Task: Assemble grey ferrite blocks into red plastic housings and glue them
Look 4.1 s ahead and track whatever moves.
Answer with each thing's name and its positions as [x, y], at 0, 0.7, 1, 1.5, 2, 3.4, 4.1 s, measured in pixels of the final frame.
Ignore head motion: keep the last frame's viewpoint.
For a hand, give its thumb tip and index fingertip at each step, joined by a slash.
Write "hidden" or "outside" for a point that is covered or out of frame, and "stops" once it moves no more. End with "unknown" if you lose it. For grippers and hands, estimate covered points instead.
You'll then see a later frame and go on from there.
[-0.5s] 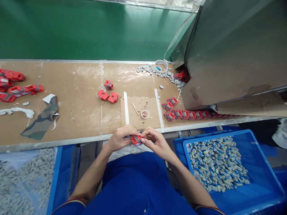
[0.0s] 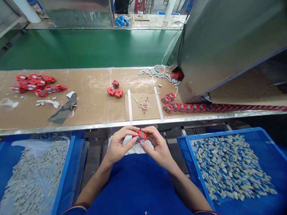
red plastic housing: [140, 136] [139, 145] [142, 129] [161, 104] [168, 87] stops
red plastic housing: [111, 91] [111, 91] [111, 91] [111, 91] [109, 98] [134, 108] [134, 110]
thin wooden glue stick: [148, 107] [148, 107] [148, 107] [148, 107] [148, 107] [150, 105] [141, 107]
left hand: [136, 139]/[139, 136] [136, 147]/[137, 151] [142, 133]/[142, 123] [135, 110]/[139, 104] [113, 98]/[113, 96] [136, 113]/[134, 106] [134, 114]/[136, 108]
right hand: [141, 142]/[141, 131] [140, 151]/[136, 141] [146, 131]/[144, 126] [164, 103]/[163, 106] [170, 87]/[170, 87] [155, 101]/[153, 105] [145, 106]/[144, 106]

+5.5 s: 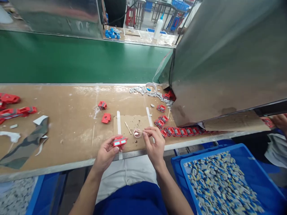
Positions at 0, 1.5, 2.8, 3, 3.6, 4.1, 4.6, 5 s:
red plastic housing: [120, 142] [124, 145] [125, 147] [125, 148] [125, 148] [125, 149] [125, 149] [126, 153]
small grey ferrite block: hidden hidden hidden hidden hidden [160, 97] [161, 101] [136, 152]
left hand: [119, 147]/[122, 137] [124, 150]/[123, 140] [128, 151]/[128, 144] [128, 151]/[128, 144] [128, 151]/[128, 143] [128, 152]/[128, 144] [127, 152]/[129, 138] [128, 156]/[130, 143]
right hand: [146, 132]/[143, 133] [162, 147]/[159, 142] [151, 117]/[150, 117] [157, 109]/[154, 108] [161, 100]/[159, 99] [160, 101]/[159, 101] [161, 103]/[156, 101] [136, 153]/[133, 147]

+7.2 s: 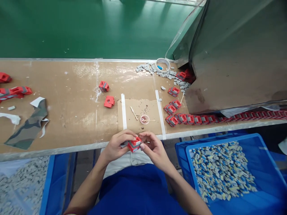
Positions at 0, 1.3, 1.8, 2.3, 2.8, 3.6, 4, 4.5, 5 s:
red plastic housing: [135, 144] [136, 140] [137, 139] [136, 142] [188, 108] stops
red plastic housing: [109, 102] [109, 102] [109, 102] [109, 102] [109, 102] [111, 116] [108, 120] [127, 130] [130, 132]
thin wooden glue stick: [150, 121] [150, 121] [150, 121] [150, 121] [150, 121] [150, 121] [150, 121] [149, 118] [146, 126]
left hand: [135, 146]/[138, 142] [132, 143]/[132, 145] [136, 147]/[137, 135] [138, 149]/[141, 140] [109, 106]/[111, 99] [108, 112]/[112, 108] [115, 125]/[109, 115] [131, 134]/[129, 128] [130, 134]/[132, 131]
right hand: [139, 145]/[138, 138] [136, 143]/[132, 136] [139, 144]/[139, 135] [141, 143]/[140, 148] [190, 108]/[188, 110] [168, 135]/[166, 136] [153, 124]/[151, 116] [150, 119]/[147, 119] [153, 126]/[152, 127]

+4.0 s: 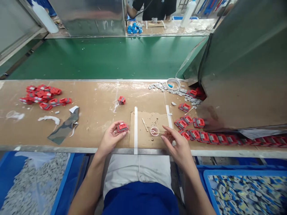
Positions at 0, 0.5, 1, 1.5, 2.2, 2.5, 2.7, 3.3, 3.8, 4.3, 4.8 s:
red plastic housing: [122, 128] [138, 138] [140, 141] [139, 141] [140, 140] [139, 141] [139, 140] [138, 142] [140, 147] [141, 150] [141, 152]
thin wooden glue stick: [159, 133] [158, 130] [155, 136] [145, 139] [159, 134] [156, 132] [158, 133] stops
small grey ferrite block: hidden hidden hidden hidden hidden hidden hidden [179, 91] [161, 152] [148, 150] [144, 148]
left hand: [127, 132]/[123, 123] [140, 142]/[139, 137] [140, 143]/[141, 140] [142, 144]/[142, 140] [139, 143]/[141, 140] [140, 143]/[141, 139] [139, 142]/[141, 139] [139, 144]/[141, 136] [140, 148]/[145, 136] [141, 152]/[143, 144] [142, 152]/[145, 146]
right hand: [162, 135]/[160, 128] [159, 130]/[156, 130] [162, 136]/[161, 138] [150, 139]/[149, 141] [164, 135]/[162, 137] [157, 132]/[157, 131] [172, 110]/[170, 109] [180, 92]/[178, 93] [161, 153]/[160, 155] [148, 149]/[146, 150] [145, 148]/[144, 153]

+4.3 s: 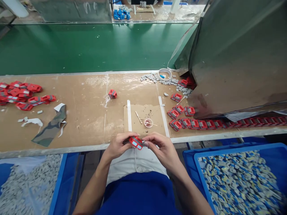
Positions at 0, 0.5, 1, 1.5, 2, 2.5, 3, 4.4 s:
left hand: [136, 145]/[138, 137] [137, 145]/[140, 138] [138, 145]/[141, 139] [137, 147]/[143, 143] [136, 144]/[141, 141] [133, 142]/[135, 142] [134, 143]/[136, 137] [136, 148]/[142, 138]
right hand: [143, 141]/[141, 142] [141, 140]/[140, 145] [142, 142]/[139, 146] [137, 148]/[143, 150] [139, 148]/[138, 142] [137, 143]/[135, 135] [135, 144]/[136, 138] [141, 145]/[142, 150]

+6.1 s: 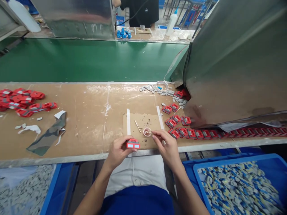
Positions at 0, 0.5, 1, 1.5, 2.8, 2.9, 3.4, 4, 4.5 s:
thin wooden glue stick: [150, 133] [150, 130] [151, 141] [142, 143] [151, 133] stops
small grey ferrite block: hidden hidden hidden hidden hidden hidden [155, 90] [155, 98] [153, 101]
right hand: [153, 135]/[150, 133] [153, 130]/[151, 131] [155, 140]/[155, 142] [146, 144]/[145, 145] [157, 103]/[155, 102] [159, 95]/[155, 94] [155, 90]/[156, 92] [156, 100]/[155, 98] [159, 103]/[154, 103]

